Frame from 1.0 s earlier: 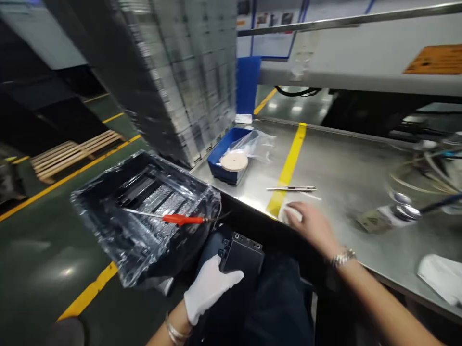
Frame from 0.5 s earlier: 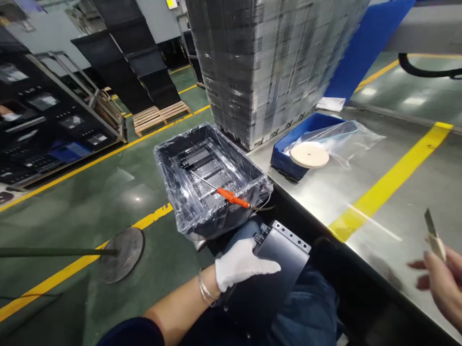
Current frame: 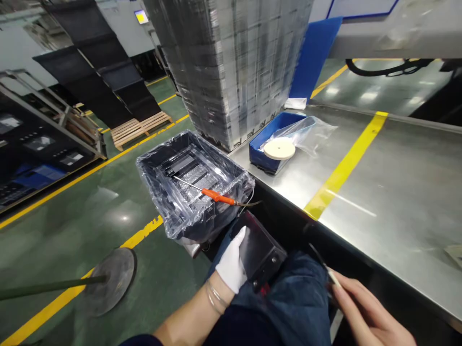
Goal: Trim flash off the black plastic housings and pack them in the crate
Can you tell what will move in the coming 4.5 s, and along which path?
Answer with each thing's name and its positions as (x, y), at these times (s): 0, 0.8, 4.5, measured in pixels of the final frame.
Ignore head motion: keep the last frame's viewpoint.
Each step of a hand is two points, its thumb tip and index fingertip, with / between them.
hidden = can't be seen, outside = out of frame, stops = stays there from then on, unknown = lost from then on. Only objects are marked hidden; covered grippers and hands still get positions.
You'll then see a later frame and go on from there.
black plastic housing: (260, 253) (250, 248) (268, 323)
small trimming knife with taped handle: hidden (302, 308) (293, 294)
left hand: (247, 228)/(259, 232) (235, 222)/(250, 228) (267, 269)/(288, 295)

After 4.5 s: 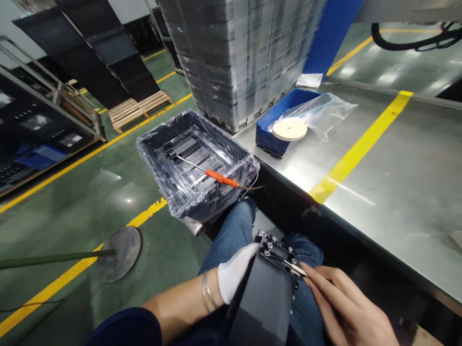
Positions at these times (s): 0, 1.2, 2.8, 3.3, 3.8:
black plastic housing: (267, 293) (268, 291) (263, 261) (262, 263) hidden
small trimming knife with taped handle: (296, 269) (298, 269) (288, 245) (291, 238) (292, 236)
left hand: (269, 248)/(288, 271) (267, 246)/(287, 275) (247, 226)/(254, 231) (243, 230)/(258, 235) unknown
right hand: (316, 292)/(300, 269) (312, 287)/(298, 271) (303, 259)/(294, 246) (304, 254)/(296, 242) (309, 252)/(299, 239)

